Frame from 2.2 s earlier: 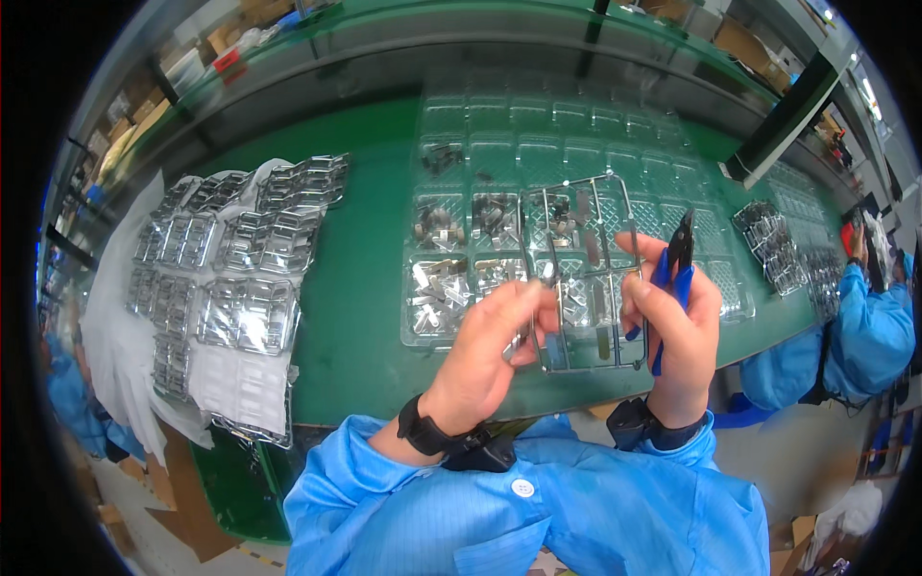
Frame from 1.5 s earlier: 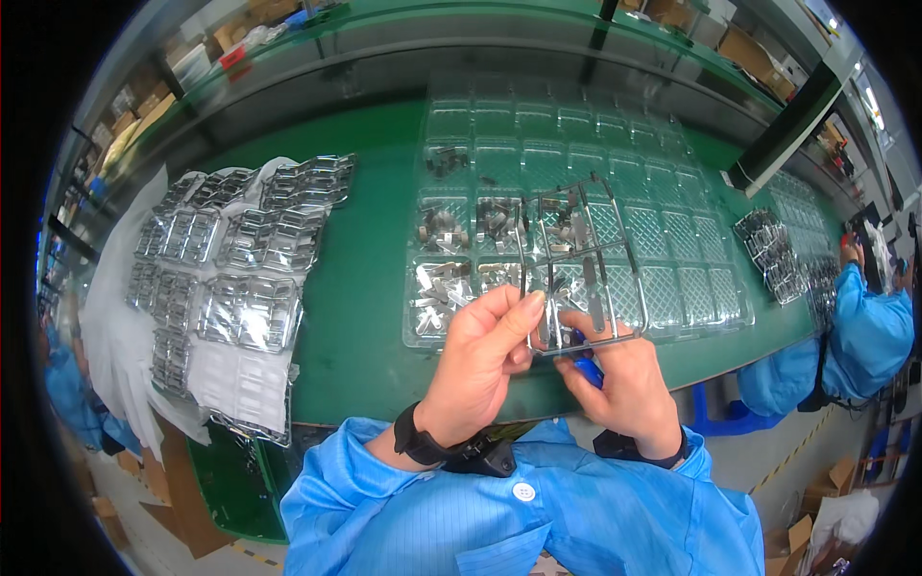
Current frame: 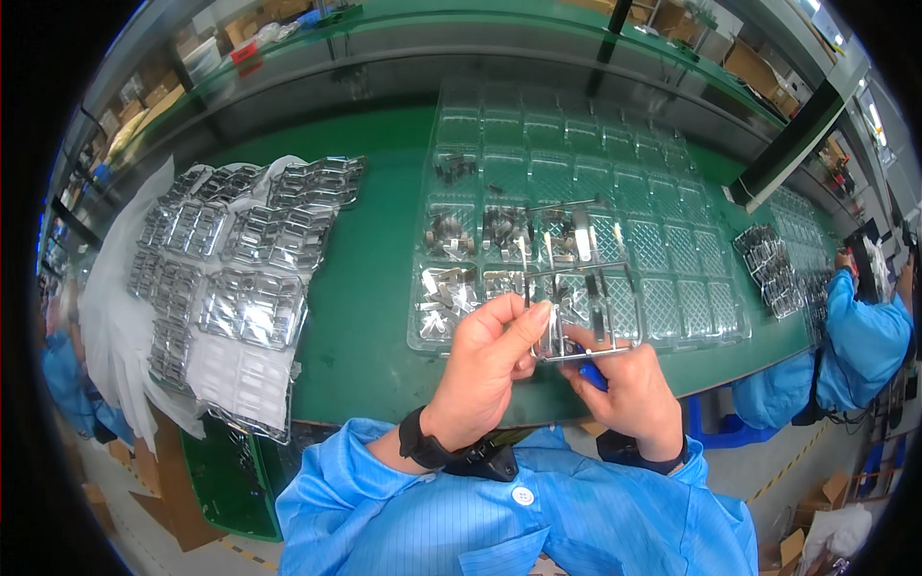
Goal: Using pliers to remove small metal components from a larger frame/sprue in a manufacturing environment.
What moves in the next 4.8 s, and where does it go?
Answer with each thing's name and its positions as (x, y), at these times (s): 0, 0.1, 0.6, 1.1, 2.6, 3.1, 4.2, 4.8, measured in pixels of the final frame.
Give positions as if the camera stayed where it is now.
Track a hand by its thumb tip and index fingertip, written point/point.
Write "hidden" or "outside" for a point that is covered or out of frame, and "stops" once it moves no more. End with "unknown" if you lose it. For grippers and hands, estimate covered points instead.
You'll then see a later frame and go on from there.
chrome sprue frame: (579, 274) (556, 272) (583, 271) (610, 291) (586, 366) (584, 362) (585, 333) (574, 328)
blue-handled cutting pliers: (589, 370) (621, 345) (646, 258) (680, 282) (610, 341) (647, 337) (643, 301) (610, 351)
left hand: (538, 305)/(535, 329) (533, 303)/(534, 327) (531, 295)/(556, 323) (517, 248)/(557, 281) (573, 301)/(572, 302) (559, 286)/(573, 294) (580, 312)/(580, 314) (567, 304)/(567, 313)
right hand: (578, 371)/(576, 333) (609, 345)/(614, 309) (618, 257)/(610, 240) (655, 289)/(649, 279) (597, 345)/(600, 311) (619, 341)/(613, 318) (617, 308)/(615, 286) (587, 353)/(594, 309)

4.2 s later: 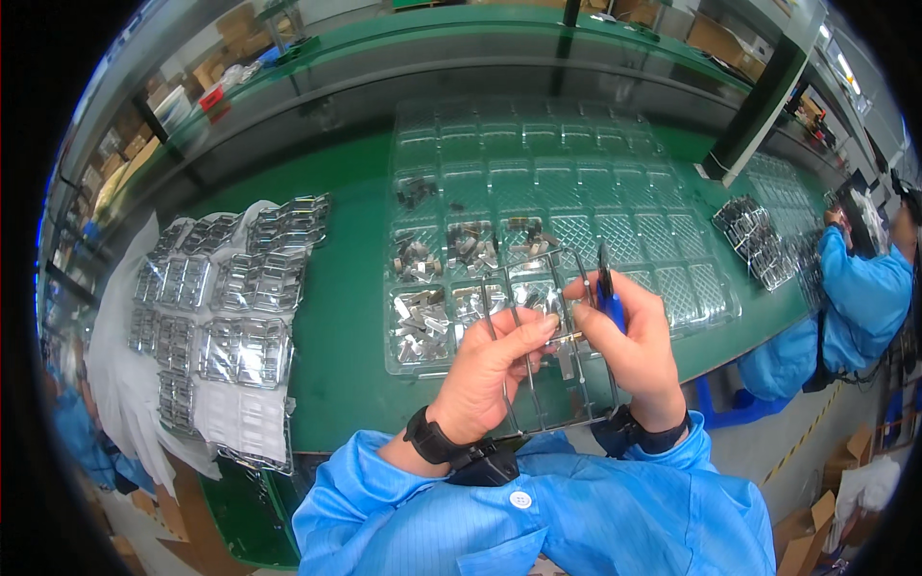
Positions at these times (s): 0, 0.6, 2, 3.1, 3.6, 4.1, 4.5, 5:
chrome sprue frame: (553, 341) (538, 339) (537, 343) (535, 331) (544, 308) (527, 298) (521, 288) (519, 290)
blue-handled cutting pliers: (609, 301) (583, 355) (582, 353) (618, 319) (623, 292) (602, 282) (586, 336) (580, 345)
left hand: (544, 321)/(546, 323) (528, 316)/(530, 325) (529, 319)/(531, 328) (510, 309)/(521, 314) (487, 284)/(537, 304) (534, 303)/(534, 321) (525, 305)/(527, 320) (529, 316)/(534, 321)
right hand: (582, 312)/(579, 290) (559, 360)/(560, 316) (568, 358)/(563, 307) (586, 335)/(569, 306) (601, 297)/(579, 277) (577, 289)/(559, 275) (570, 336)/(576, 295) (563, 351)/(556, 310)

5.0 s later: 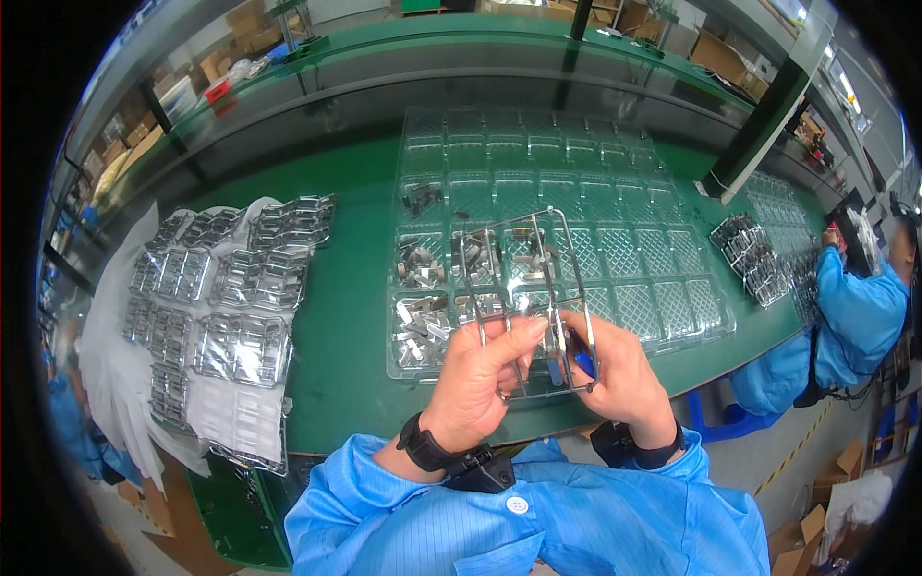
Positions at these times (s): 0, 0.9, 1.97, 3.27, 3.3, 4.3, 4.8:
chrome sprue frame: (524, 298) (523, 301) (519, 287) (530, 293) (530, 294) (645, 253) (656, 252)
blue-handled cutting pliers: (581, 354) (608, 329) (574, 366) (601, 291) (600, 292) (700, 294) (701, 297)
small metal components: hidden hidden hidden hidden hidden (515, 343) (530, 293)
left hand: (533, 324)/(538, 329) (512, 306)/(536, 317) (522, 317)/(520, 328) (531, 322)/(543, 323) (528, 316)/(544, 322) (519, 303)/(551, 293) (538, 281)/(553, 284)
right hand: (563, 360)/(558, 319) (571, 332)/(570, 297) (555, 364)/(556, 323) (569, 306)/(566, 261) (570, 303)/(566, 260) (684, 277)/(683, 248) (685, 280)/(688, 255)

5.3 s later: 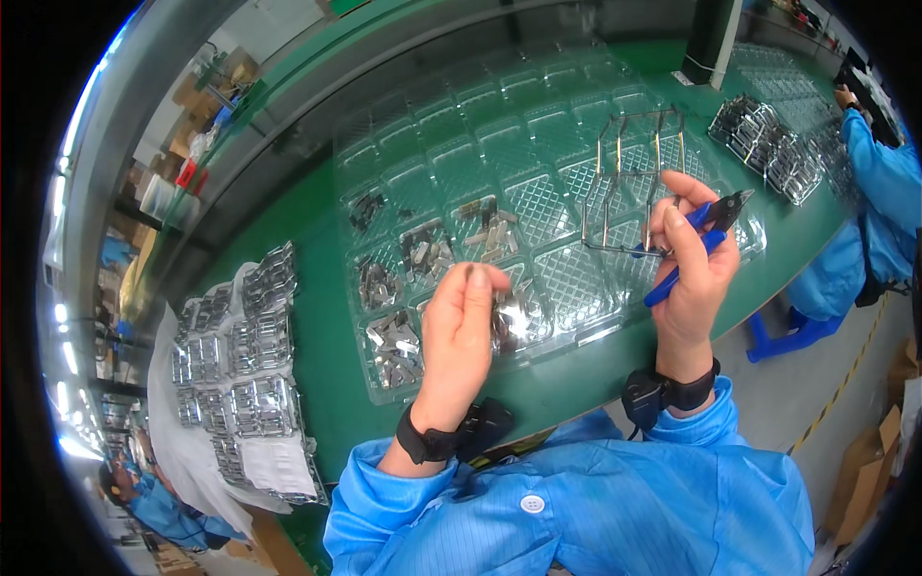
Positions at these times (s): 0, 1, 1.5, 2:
chrome sprue frame: (634, 180) (630, 180) (566, 213) (494, 256)
blue-handled cutting pliers: (703, 229) (702, 229) (619, 303) (610, 325)
left hand: (481, 271)/(502, 287) (498, 313)/(525, 299) (521, 338)/(526, 317) (518, 354)/(517, 323)
right hand: (673, 210)/(671, 176) (671, 215)/(667, 180) (575, 288)/(572, 274) (547, 330)/(558, 320)

